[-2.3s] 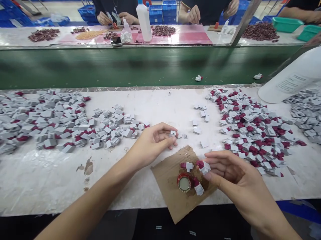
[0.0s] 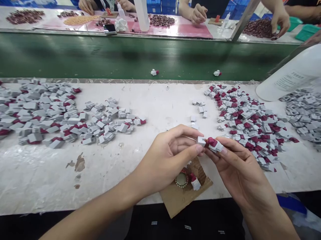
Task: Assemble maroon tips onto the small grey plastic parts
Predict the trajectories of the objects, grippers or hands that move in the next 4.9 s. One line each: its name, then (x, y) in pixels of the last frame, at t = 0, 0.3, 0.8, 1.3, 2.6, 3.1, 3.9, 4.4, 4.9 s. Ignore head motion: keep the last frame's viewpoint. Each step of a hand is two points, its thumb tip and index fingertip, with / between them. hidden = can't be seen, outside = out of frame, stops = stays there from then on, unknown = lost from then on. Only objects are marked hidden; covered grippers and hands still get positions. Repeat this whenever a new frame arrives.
small grey plastic block: (201, 141) (201, 143) (191, 144) (121, 137) (149, 116) (159, 75) hidden hidden hidden
grey part with maroon tip: (215, 145) (209, 147) (201, 146) (126, 136) (154, 112) (169, 71) hidden hidden hidden
grey part with maroon tip: (154, 72) (154, 72) (154, 72) (154, 72) (176, 64) hidden hidden hidden hidden
grey part with maroon tip: (218, 73) (218, 73) (218, 73) (218, 73) (165, 44) hidden hidden hidden hidden
left hand: (206, 146)/(205, 139) (206, 148)/(205, 142) (197, 148)/(204, 146) (120, 139)/(127, 140) (151, 117)/(152, 112) unknown
right hand: (220, 145)/(216, 140) (214, 148)/(213, 141) (203, 150)/(203, 145) (133, 82)/(131, 75) (174, 56)/(174, 60) unknown

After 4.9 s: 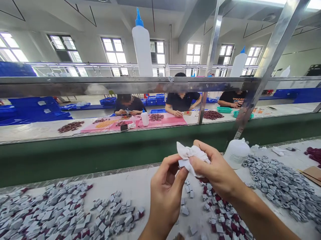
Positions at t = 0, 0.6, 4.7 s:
small grey plastic block: (184, 163) (183, 169) outside
left hand: (186, 164)/(184, 157) (186, 169)/(187, 164) outside
right hand: (183, 164)/(199, 163) (185, 177)/(192, 171) outside

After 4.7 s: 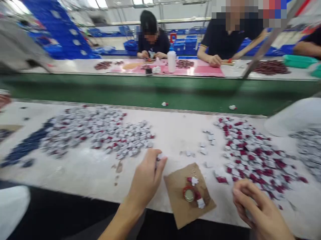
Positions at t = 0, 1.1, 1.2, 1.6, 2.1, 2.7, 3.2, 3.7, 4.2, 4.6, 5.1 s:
grey part with maroon tip: (165, 104) (159, 100) (164, 99) hidden hidden hidden hidden hidden hidden hidden hidden
grey part with maroon tip: (233, 107) (233, 107) (233, 107) (209, 95) (221, 100) hidden hidden hidden hidden hidden hidden
grey part with maroon tip: hidden hidden hidden hidden (243, 133) (267, 147) (242, 159) (230, 169) (201, 193) (199, 192) (233, 166)
small grey plastic block: hidden hidden hidden hidden hidden hidden hidden (208, 128) (187, 133) (186, 135) (213, 152)
left hand: (163, 156)/(164, 156) (164, 100)/(160, 96) (167, 101)/(164, 98) (208, 108)/(206, 104) (217, 112)/(217, 110) (244, 147)/(249, 143) (238, 157)/(242, 160) (206, 131)/(211, 127) (189, 135)/(192, 135) (186, 137)/(189, 137) (219, 156)/(217, 151)
right hand: (235, 184)/(238, 194) (238, 143)/(229, 141) (234, 141)/(225, 139) (226, 136)/(220, 137) (241, 131)/(240, 131) (273, 142)/(265, 147) (245, 158)/(238, 156) (233, 169)/(229, 168) (209, 198)/(204, 197) (207, 198)/(199, 199) (237, 169)/(237, 165)

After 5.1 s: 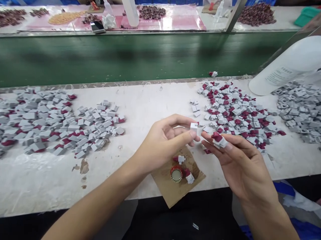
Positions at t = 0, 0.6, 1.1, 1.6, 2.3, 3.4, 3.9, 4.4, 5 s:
grey part with maroon tip: (219, 139) (215, 137) (205, 140) hidden hidden hidden hidden hidden hidden
small grey plastic block: (194, 127) (204, 133) (197, 137) (113, 103) hidden hidden hidden hidden hidden
grey part with maroon tip: (213, 74) (213, 74) (213, 74) (213, 74) (167, 59) hidden hidden hidden hidden
grey part with maroon tip: hidden hidden hidden hidden (202, 90) (219, 115) (187, 173) (182, 175) (225, 125)
small grey plastic block: hidden hidden hidden hidden hidden (192, 100) (191, 104) (190, 110) (206, 118)
left hand: (201, 132)/(198, 126) (216, 139)/(209, 132) (205, 143)/(205, 139) (122, 103)/(123, 107) (165, 78)/(170, 75) (194, 102)/(196, 102) (193, 106)/(193, 104) (192, 115)/(193, 110) (211, 123)/(211, 117)
right hand: (224, 142)/(223, 138) (222, 138)/(221, 133) (205, 141)/(203, 137) (212, 102)/(208, 102) (198, 92)/(194, 88) (221, 114)/(214, 112) (195, 176)/(188, 178) (192, 181)/(181, 183) (228, 126)/(229, 123)

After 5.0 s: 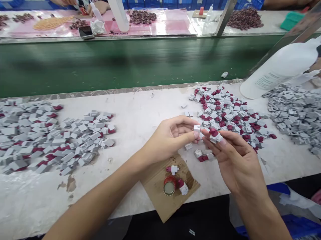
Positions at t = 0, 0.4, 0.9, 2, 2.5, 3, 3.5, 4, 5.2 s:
grey part with maroon tip: (216, 136) (211, 135) (205, 141) hidden hidden hidden hidden hidden hidden
small grey plastic block: (197, 129) (200, 132) (198, 137) hidden hidden hidden hidden hidden hidden
grey part with maroon tip: (225, 75) (225, 75) (225, 75) (225, 75) (184, 72) (201, 109) hidden hidden hidden
grey part with maroon tip: hidden hidden hidden (205, 116) (212, 122) (204, 117) (204, 132) (192, 172) (185, 179)
small grey plastic block: hidden hidden hidden hidden hidden hidden hidden (164, 111) (161, 121)
left hand: (202, 134)/(202, 127) (205, 137)/(206, 131) (206, 143)/(207, 140) (161, 98)/(163, 91) (185, 81)/(184, 78) (207, 115)/(200, 111) (180, 109)/(188, 108) (165, 113)/(168, 114) (166, 127)/(165, 122)
right hand: (219, 137)/(220, 134) (214, 136)/(214, 131) (208, 142)/(205, 138) (203, 113)/(202, 114) (215, 121)/(211, 121) (198, 119)/(199, 111) (207, 135)/(205, 131) (197, 174)/(192, 174) (192, 179)/(190, 180)

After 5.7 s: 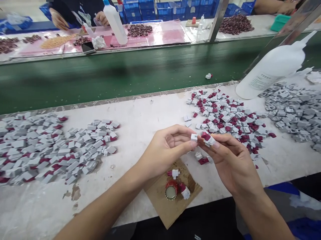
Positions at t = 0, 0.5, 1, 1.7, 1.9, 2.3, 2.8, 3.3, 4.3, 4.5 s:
grey part with maroon tip: (208, 139) (202, 148) hidden hidden hidden hidden hidden hidden hidden hidden
small grey plastic block: (194, 137) (195, 145) (135, 126) hidden hidden hidden hidden hidden hidden hidden
grey part with maroon tip: (208, 76) (208, 76) (208, 76) (208, 76) (173, 75) (170, 79) (193, 138) hidden hidden hidden
grey part with maroon tip: hidden hidden hidden (199, 114) (203, 116) (209, 138) (208, 139) (205, 149) (175, 196) (189, 175)
small grey plastic block: hidden hidden hidden hidden hidden hidden hidden (187, 124) (163, 124) (166, 123)
left hand: (201, 143)/(199, 137) (203, 152)/(201, 146) (138, 126)/(141, 129) (160, 99)/(161, 94) (175, 85)/(171, 79) (174, 88)/(174, 83) (205, 143)/(195, 140) (187, 130)/(188, 125) (163, 129)/(166, 126) (170, 129)/(168, 122)
right hand: (213, 140)/(211, 138) (205, 150)/(205, 146) (204, 126)/(199, 123) (198, 115)/(194, 115) (200, 119)/(203, 118) (207, 139)/(209, 136) (207, 141)/(203, 132) (208, 154)/(205, 149) (185, 201)/(175, 207) (193, 176)/(191, 176)

